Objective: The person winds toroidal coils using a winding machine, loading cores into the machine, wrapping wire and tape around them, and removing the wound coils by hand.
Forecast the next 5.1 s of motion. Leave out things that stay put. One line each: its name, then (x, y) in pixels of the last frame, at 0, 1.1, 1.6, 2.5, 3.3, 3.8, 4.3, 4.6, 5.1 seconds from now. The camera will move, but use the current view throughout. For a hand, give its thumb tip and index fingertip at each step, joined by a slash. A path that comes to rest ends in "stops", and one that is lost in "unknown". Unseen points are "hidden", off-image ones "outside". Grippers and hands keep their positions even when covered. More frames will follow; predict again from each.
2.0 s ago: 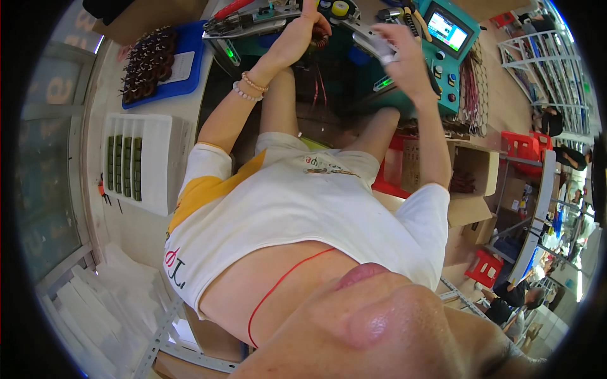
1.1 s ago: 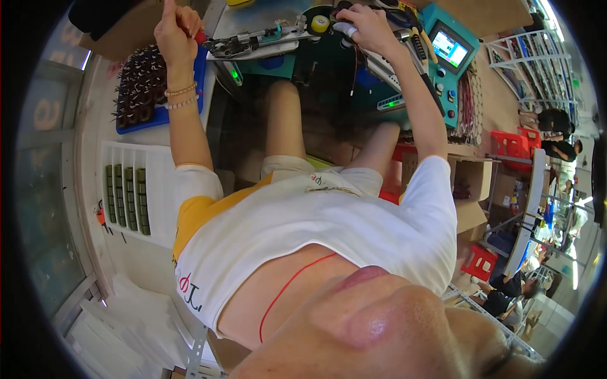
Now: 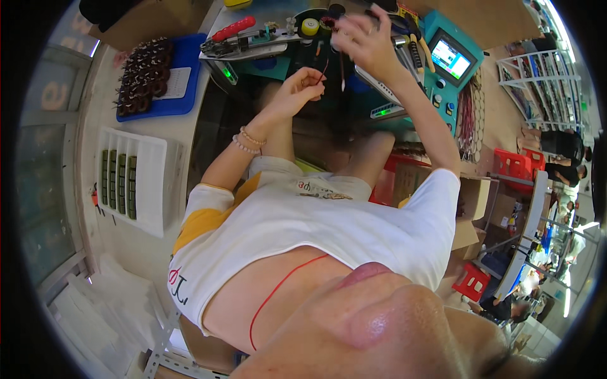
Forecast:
left hand: (322, 84)/(326, 78) (326, 77)/(324, 55) (328, 75)/(330, 62) (316, 75)/(320, 52) (319, 77)/(321, 53) (326, 67)/(332, 45) (277, 145)/(285, 140) (270, 146)/(277, 143) (267, 151)/(274, 148)
right hand: (345, 42)/(337, 36) (344, 22)/(336, 14) (335, 5)/(328, 0) (343, 28)/(330, 18) (354, 10)/outside (339, 64)/(334, 57) (334, 9)/(336, 4) (342, 12)/outside (315, 72)/(331, 44)

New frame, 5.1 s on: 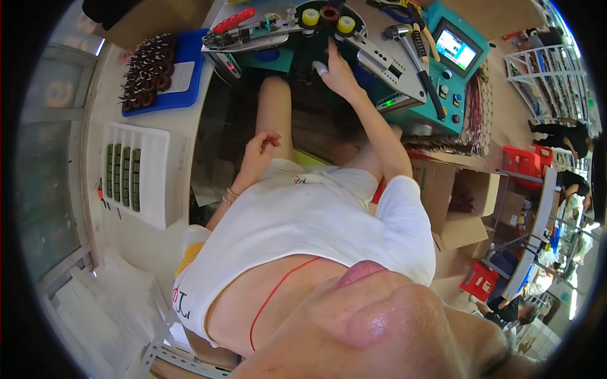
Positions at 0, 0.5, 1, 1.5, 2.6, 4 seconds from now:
length of copper wire: hidden hidden hidden (474, 95) (456, 68) outside
left hand: (271, 145)/(278, 141) (274, 142)/(282, 138) (274, 139)/(281, 138) (311, 133)/(318, 133) (398, 83)/(405, 77) outside
right hand: (318, 65)/(332, 36) (310, 50)/(315, 37) (401, 76)/(376, 64) (476, 86)/(483, 91) (470, 76)/(476, 70) unknown

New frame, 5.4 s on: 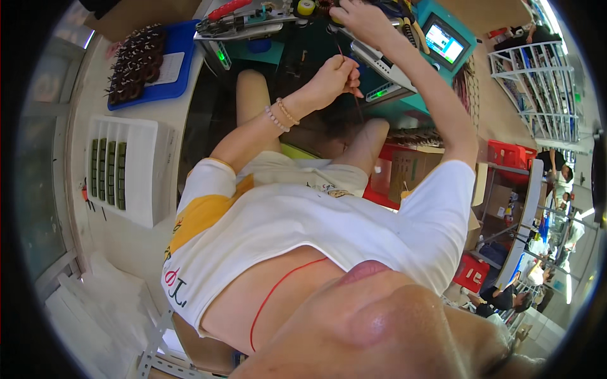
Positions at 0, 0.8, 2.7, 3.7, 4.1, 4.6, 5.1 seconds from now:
length of copper wire: (347, 68) (322, 1) outside (354, 57) (343, 1) outside (362, 55)
left hand: (353, 59)/(357, 67) (304, 91)/(307, 88) (324, 13)/(309, 3) outside (320, 7)/outside (327, 16)/(309, 6) (317, 41)/(304, 27)
right hand: (347, 22)/(332, 9) outside outside (381, 100)/(375, 87) (363, 21)/outside outside (393, 85)/(385, 68)

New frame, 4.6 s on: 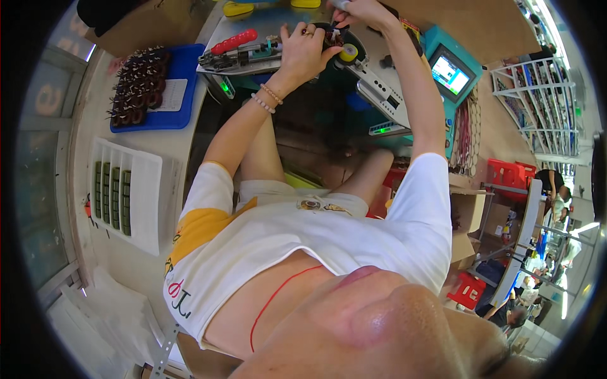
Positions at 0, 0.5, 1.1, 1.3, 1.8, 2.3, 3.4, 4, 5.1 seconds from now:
red-handled clamp lever: (234, 41) (234, 41) (234, 41) (234, 41) (234, 41) (234, 41) (234, 41) (198, 40) (189, 48)
length of copper wire: (335, 29) (373, 96) (370, 73) (341, 37) (360, 37) (364, 100) (358, 32) hidden hidden
left hand: (339, 48)/(322, 37) (328, 72)/(315, 56) (327, 30)/(332, 29) (336, 44)/(321, 29) (333, 56)/(324, 42) (347, 71)/(347, 72) (335, 44)/(320, 31) outside/(211, 23) (161, 14)/(178, 39)
right hand: outside/(330, 5) (401, 130)/(395, 111) (395, 92)/(383, 77) (363, 47)/(358, 34) (381, 45)/(379, 43) (402, 151)/(408, 143) (381, 33)/(385, 34) (333, 49)/(335, 34) (367, 39)/(370, 27)

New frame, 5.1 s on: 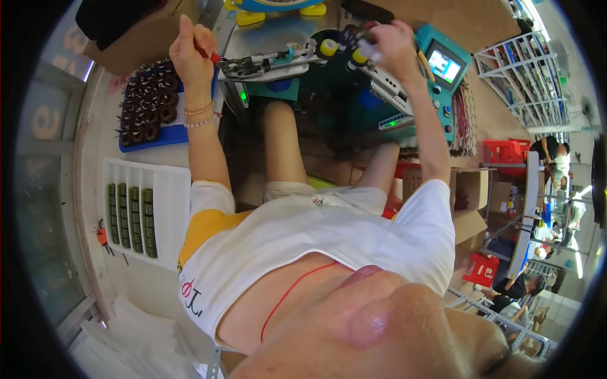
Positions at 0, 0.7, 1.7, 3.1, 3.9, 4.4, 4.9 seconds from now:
copper-wound toroidal coil: (351, 38) (304, 114) hidden hidden hidden hidden hidden
green toroidal core: hidden hidden hidden (351, 148) (369, 54) (341, 40) (344, 40)
red-handled clamp lever: (210, 55) hidden (269, 32) hidden (249, 50) (213, 46) (240, 35)
left hand: (184, 18)/(202, 45) (327, 130)/(307, 98) (142, 159)/(135, 156) (334, 157)/(346, 115) (352, 35)/(337, 27) outside/(225, 29) (272, 24)/(259, 27)
right hand: (375, 41)/(379, 31) (327, 108)/(313, 104) (340, 163)/(336, 164) (398, 148)/(406, 133) (374, 65)/(367, 53) (349, 52)/(338, 38) (407, 131)/(406, 119)

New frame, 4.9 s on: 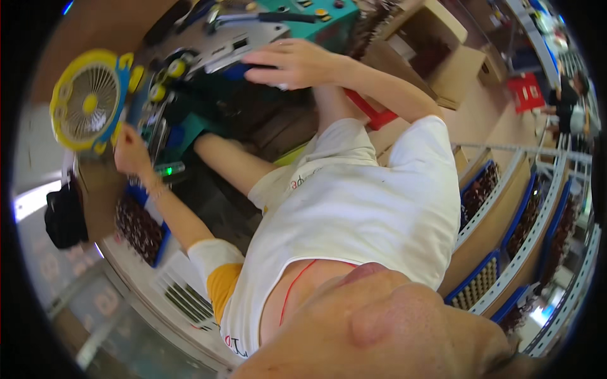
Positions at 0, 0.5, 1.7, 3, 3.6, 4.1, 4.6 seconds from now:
red-handled clamp lever: (131, 142) (120, 153) (122, 149) (129, 154) stops
length of copper wire: hidden hidden (426, 34) hidden (169, 115) (179, 113) (138, 81)
left hand: (127, 124)/(127, 132) (116, 135)/(121, 149) (118, 130)/(124, 143) (213, 61)/(200, 45) (196, 136)/(205, 124) (205, 127)/(217, 116) (136, 52)/(141, 49)
right hand: (272, 67)/(251, 66) (433, 34)/(436, 38) (425, 20)/(424, 23) outside (188, 101)/(177, 103) (162, 93)/(152, 86) unknown

